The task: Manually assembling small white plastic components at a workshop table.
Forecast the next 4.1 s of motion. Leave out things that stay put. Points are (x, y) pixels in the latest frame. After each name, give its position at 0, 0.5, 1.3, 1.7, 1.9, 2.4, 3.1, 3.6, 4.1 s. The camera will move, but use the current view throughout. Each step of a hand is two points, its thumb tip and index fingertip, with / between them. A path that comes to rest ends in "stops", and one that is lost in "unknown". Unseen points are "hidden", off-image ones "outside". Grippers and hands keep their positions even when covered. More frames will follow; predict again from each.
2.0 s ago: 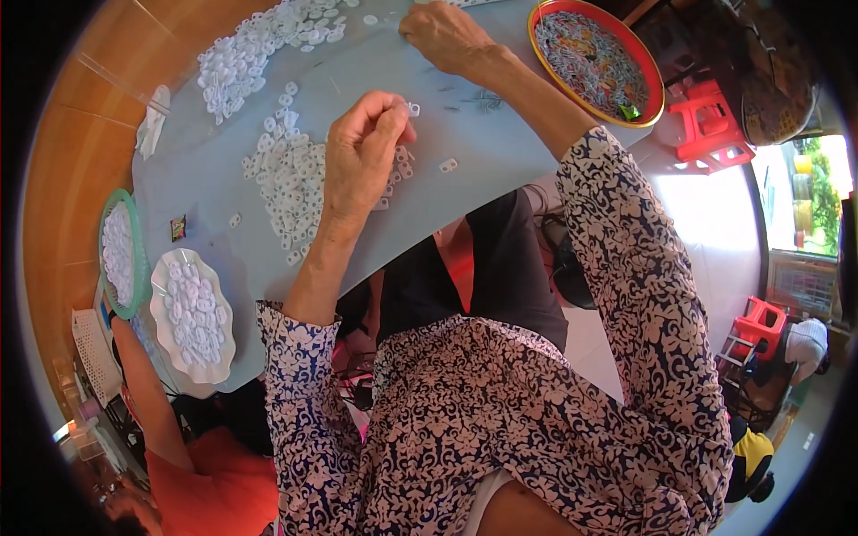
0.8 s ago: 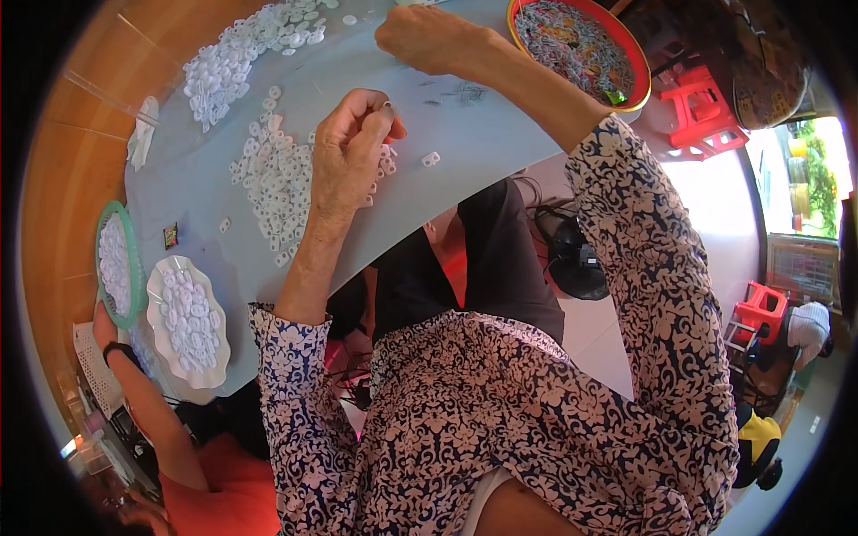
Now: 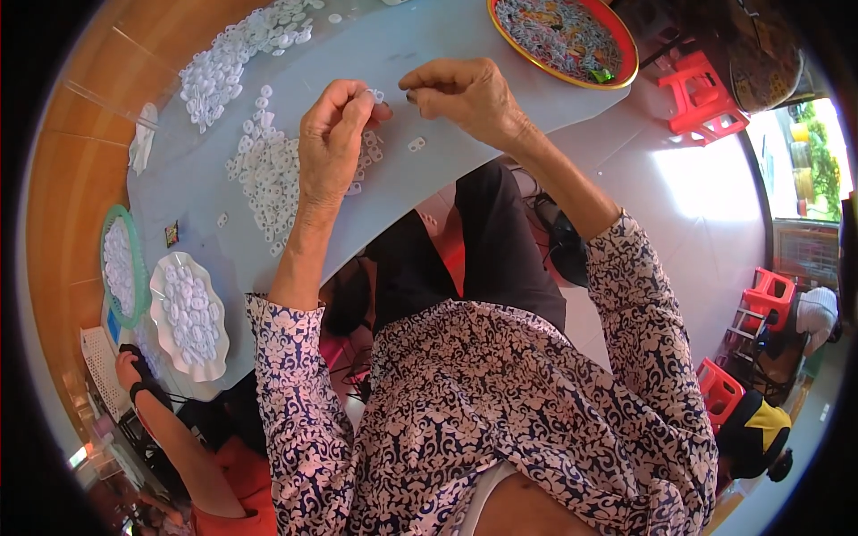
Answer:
small white two-hole plastic plate: (377, 95) (396, 102) (398, 103) (398, 99) (401, 99) (400, 99) (376, 85) (362, 83) (372, 90)
left hand: (368, 92)/(377, 99) (384, 101)/(394, 108) (390, 101)/(398, 106) (389, 96)/(396, 103) (392, 97)/(399, 105) (394, 100)/(400, 102) (371, 90)/(382, 93) (353, 87)/(368, 89) (362, 88)/(377, 95)
right hand: (418, 99)/(407, 87) (406, 85)/(400, 77) (404, 88)/(400, 75) (406, 85)/(400, 83) (404, 83)/(399, 87) (397, 82)/(406, 98) (408, 79)/(405, 88) (409, 109)/(401, 107) (405, 109)/(400, 100)

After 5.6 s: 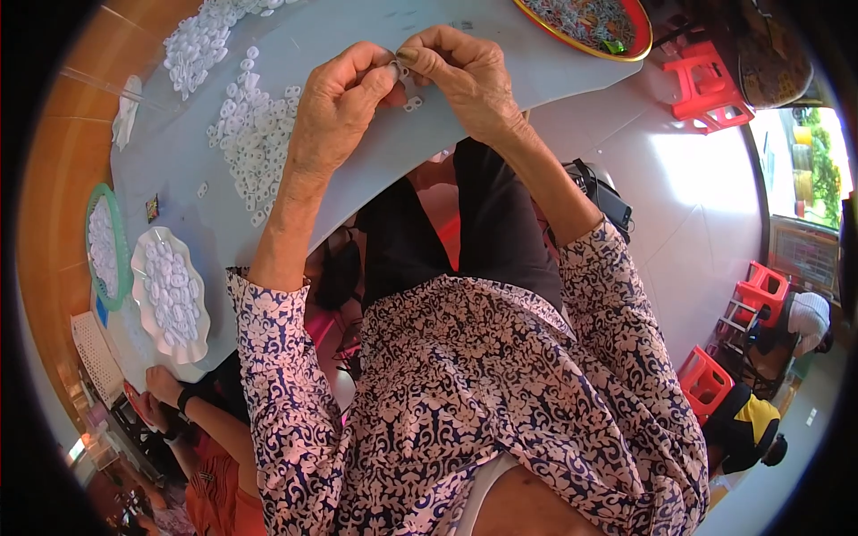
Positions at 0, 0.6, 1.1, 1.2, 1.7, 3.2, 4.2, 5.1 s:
white oval plastic cap: hidden hidden hidden hidden hidden hidden (319, 82) (380, 57)
left hand: (391, 70)/(397, 74) (388, 68)/(394, 70) (400, 65)/(402, 62) (398, 65)/(400, 62) (401, 66)/(412, 67) (256, 102)/(260, 96) (314, 86)/(321, 78) (369, 68)/(379, 52)

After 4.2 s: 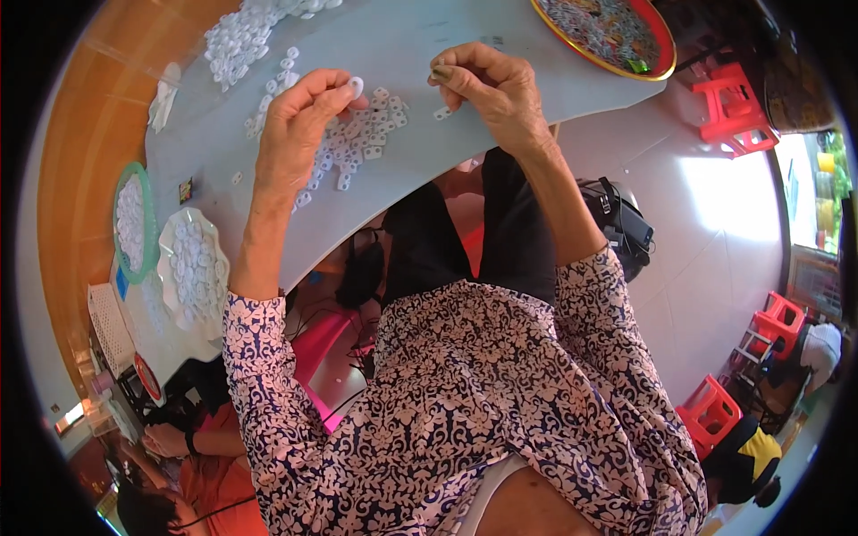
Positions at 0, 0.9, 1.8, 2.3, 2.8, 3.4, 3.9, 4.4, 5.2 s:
white oval plastic cap: (354, 87) (413, 67) (419, 62) (416, 61) (426, 68) (420, 67) (424, 62) (418, 59) (416, 60)
left hand: (349, 91)/(356, 84) (403, 78)/(413, 62) (407, 65)/(419, 88) (404, 60)/(416, 84) (416, 66)/(414, 94) (407, 67)/(409, 91) (410, 64)/(418, 79) (411, 59)/(417, 74) (408, 60)/(410, 75)

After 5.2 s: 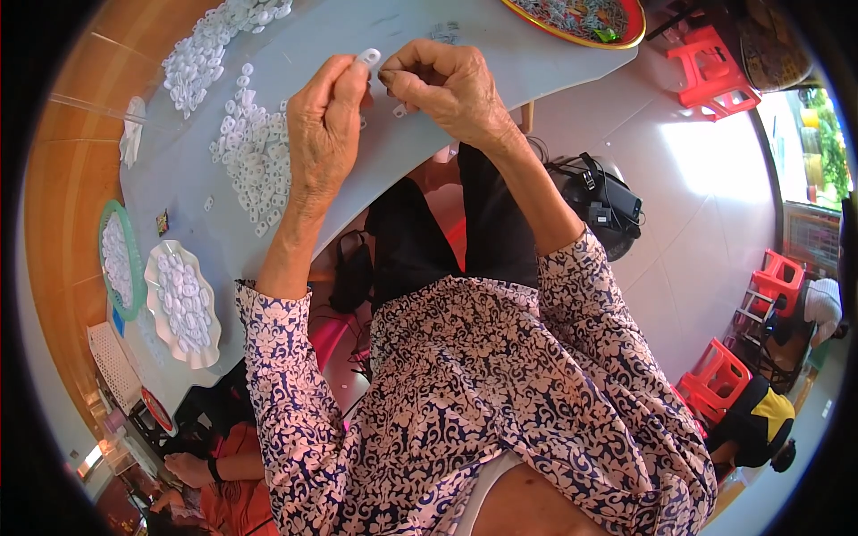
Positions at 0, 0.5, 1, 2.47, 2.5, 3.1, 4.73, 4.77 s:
small white two-hole plastic plate: (399, 110) (399, 110) (399, 110) (396, 77) stops
left hand: (360, 59)/(365, 74) (355, 97)/(348, 98) (374, 70)/(365, 81) (383, 96)/(385, 90) (381, 90)/(387, 86) (372, 73)/(388, 69) (377, 70)/(390, 79) (377, 71)/(391, 79)
right hand: (388, 75)/(389, 79) (400, 63)/(396, 66) (387, 86)/(386, 79) (397, 54)/(401, 65) (398, 53)/(401, 66) (397, 52)/(396, 63) (392, 59)/(396, 70) (391, 60)/(396, 71)

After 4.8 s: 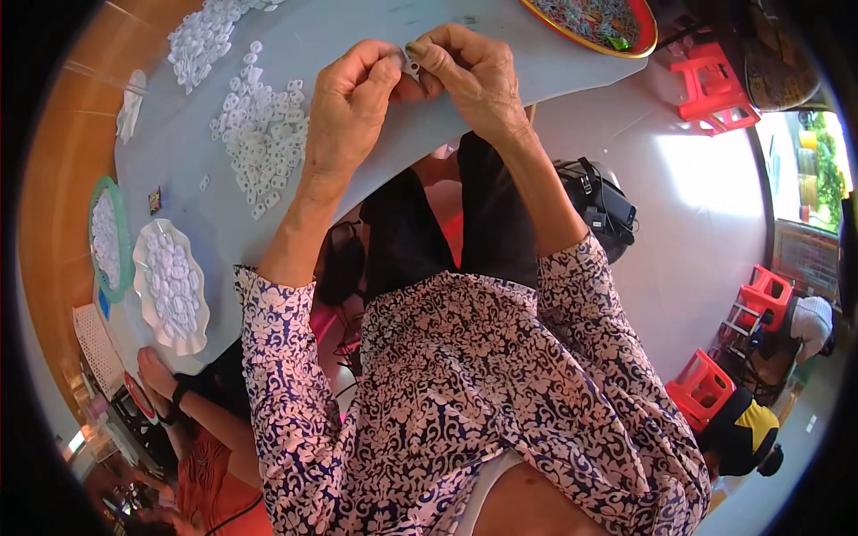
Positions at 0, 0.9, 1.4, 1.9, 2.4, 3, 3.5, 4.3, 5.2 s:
white oval plastic cap: hidden hidden hidden hidden hidden hidden hidden (383, 46) (404, 48)
small white two-hole plastic plate: (412, 66) (410, 67) (409, 70) (408, 68) (410, 67) (393, 55) (390, 56) (383, 54) (405, 56)
left hand: (395, 56)/(407, 67) (397, 60)/(402, 67) (396, 63)/(402, 72) (393, 57)/(401, 62) (396, 68)/(409, 69) (386, 48)/(396, 43) (333, 55)/(340, 49) (375, 38)/(392, 44) (392, 40)/(403, 50)
right hand: (410, 47)/(412, 59) (406, 48)/(412, 62) (412, 48)/(413, 67) (408, 45)/(413, 68) (411, 49)/(414, 61) (398, 53)/(406, 58) (411, 45)/(410, 46) (419, 57)/(409, 44) (415, 60)/(406, 36)

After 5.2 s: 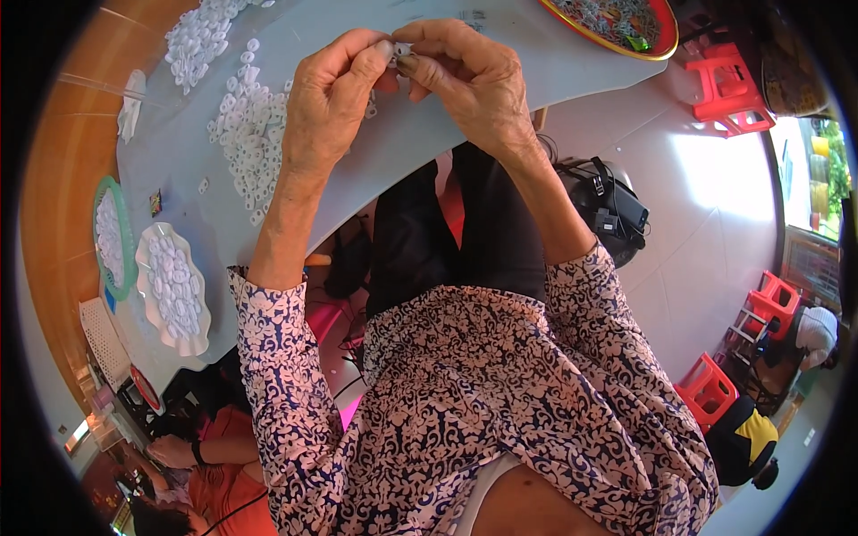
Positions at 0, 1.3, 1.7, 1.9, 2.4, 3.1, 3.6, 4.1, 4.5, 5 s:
white oval plastic cap: (399, 51) (401, 47) (399, 48) (402, 50) (406, 60) (410, 67) (405, 60) (400, 56) (412, 66) hidden
left hand: (386, 43)/(399, 53) (393, 41)/(391, 58) (382, 40)/(387, 60) (387, 42)/(392, 59) (389, 51)/(391, 66) (389, 57)/(389, 79) (390, 52)/(390, 73) (388, 57)/(378, 72) (402, 69)/(394, 84) (400, 64)/(399, 81)
right hand: (411, 62)/(402, 39) (418, 61)/(408, 36) (391, 79)/(396, 36) (391, 81)/(398, 42) (394, 84)/(401, 56) (397, 86)/(410, 68) (404, 75)/(400, 54) (409, 61)/(398, 47) (421, 65)/(414, 55) outside

